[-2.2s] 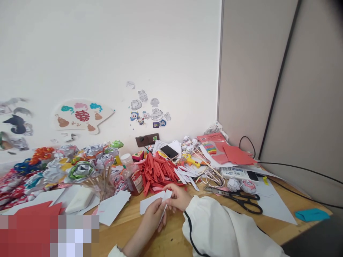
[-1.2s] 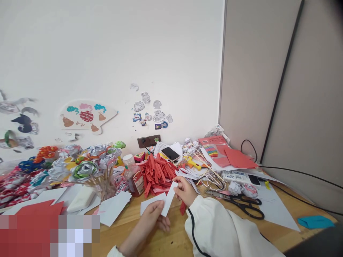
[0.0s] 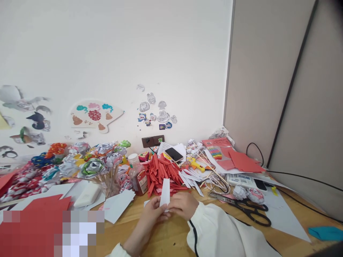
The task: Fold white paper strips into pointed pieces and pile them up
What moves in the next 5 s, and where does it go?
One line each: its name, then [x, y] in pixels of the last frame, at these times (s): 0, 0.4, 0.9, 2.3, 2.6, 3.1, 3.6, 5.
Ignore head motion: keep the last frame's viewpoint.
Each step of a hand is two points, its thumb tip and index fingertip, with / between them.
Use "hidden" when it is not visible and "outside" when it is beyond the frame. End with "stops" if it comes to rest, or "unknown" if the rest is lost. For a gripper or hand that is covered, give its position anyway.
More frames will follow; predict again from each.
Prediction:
left hand: [169, 203]/[167, 202] [169, 204]/[168, 202] [174, 205]/[171, 207] [168, 206]/[170, 209] [170, 202]/[168, 203] [170, 199]/[167, 200] [167, 198]/[165, 193] [165, 198]/[163, 199]
right hand: [170, 209]/[165, 208] [171, 205]/[170, 204] [172, 203]/[172, 202] [174, 203]/[171, 189] [173, 203]/[170, 189] [171, 202]/[170, 188] [169, 206]/[170, 190] [172, 205]/[167, 207]

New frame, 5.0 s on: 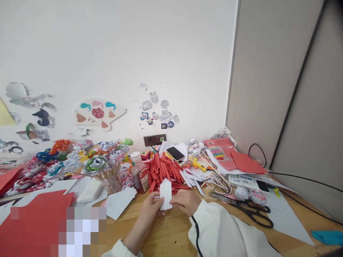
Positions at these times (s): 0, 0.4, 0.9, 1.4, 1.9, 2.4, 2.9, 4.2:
left hand: [166, 197]/[164, 197] [169, 200]/[167, 198] [174, 205]/[172, 200] [175, 207]/[172, 199] [170, 210]/[172, 207] [171, 203]/[169, 204] [172, 200]/[169, 202] [171, 200]/[168, 197]
right hand: [173, 204]/[169, 206] [172, 204]/[171, 204] [174, 202]/[172, 202] [173, 203]/[172, 196] [176, 198]/[174, 192] [173, 201]/[172, 200] [172, 202]/[172, 199] [173, 207]/[170, 193]

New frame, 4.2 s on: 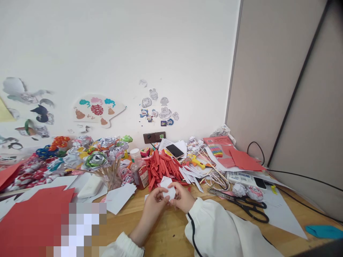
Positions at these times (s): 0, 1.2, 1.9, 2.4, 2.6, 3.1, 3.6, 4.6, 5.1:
white paper strip: [168, 188] [168, 193] [168, 196] [170, 201] [170, 202] [171, 203] [171, 202] [167, 191] [170, 192]
left hand: [170, 196]/[167, 193] [161, 191]/[162, 189] [164, 192]/[162, 194] [168, 198]/[166, 198] [169, 199]/[167, 199] [169, 199]/[167, 204] [168, 198]/[166, 202] [164, 188]/[159, 191] [166, 192]/[167, 193]
right hand: [171, 203]/[169, 190] [175, 190]/[174, 186] [175, 190]/[173, 190] [173, 197]/[171, 197] [173, 197]/[171, 197] [175, 197]/[172, 196] [178, 193]/[175, 189] [173, 193]/[172, 192] [175, 189]/[175, 188]

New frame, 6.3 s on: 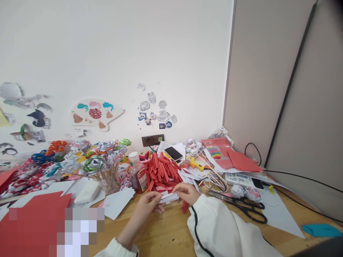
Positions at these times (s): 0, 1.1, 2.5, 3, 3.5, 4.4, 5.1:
left hand: [165, 195]/[164, 200] [169, 200]/[167, 204] [166, 200]/[166, 200] [164, 197]/[161, 194] [161, 192]/[159, 196] [163, 191]/[165, 198] [161, 191]/[161, 200]
right hand: [175, 192]/[172, 192] [172, 199]/[173, 200] [173, 196]/[171, 195] [171, 199]/[170, 194] [170, 202]/[174, 202] [169, 200]/[170, 206] [168, 203]/[171, 211]

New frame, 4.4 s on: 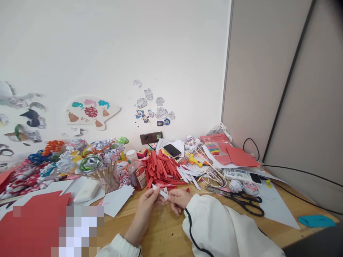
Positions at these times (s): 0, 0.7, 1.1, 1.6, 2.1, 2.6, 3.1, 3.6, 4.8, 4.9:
white paper strip: [162, 193] [162, 195] [160, 194] [164, 184] [182, 174] [181, 173] hidden hidden hidden hidden
white paper strip: [162, 194] [162, 194] [162, 194] [162, 194] [162, 194] [162, 195] [161, 196] [158, 195] [156, 207] [157, 208]
white paper slip: hidden hidden hidden hidden hidden [163, 201] [167, 207] [164, 210] stops
left hand: [161, 188]/[164, 195] [160, 188]/[160, 197] [155, 186]/[156, 198] [155, 186]/[157, 190] [162, 204]/[161, 195] unknown
right hand: [168, 196]/[169, 202] [167, 199]/[170, 207] [166, 198]/[171, 206] [172, 187]/[174, 195] [185, 174]/[189, 180] [181, 180]/[184, 184] [172, 191]/[167, 188] [178, 201]/[173, 190] unknown

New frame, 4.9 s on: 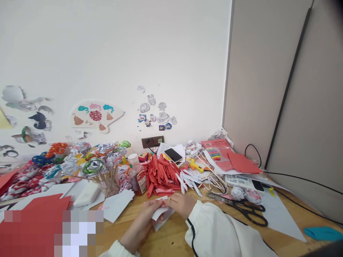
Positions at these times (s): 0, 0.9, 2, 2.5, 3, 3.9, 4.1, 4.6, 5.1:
white paper strip: [159, 212] [154, 204] [162, 205] [164, 203] [164, 204] [166, 207] [166, 207] [167, 208] [168, 205]
left hand: [163, 197]/[166, 207] [153, 189]/[159, 199] [165, 201]/[169, 200] [169, 212]/[169, 197] [169, 214]/[171, 202] [170, 202]/[172, 208] [171, 203]/[172, 208] [171, 203]/[172, 209] [172, 211]/[172, 211]

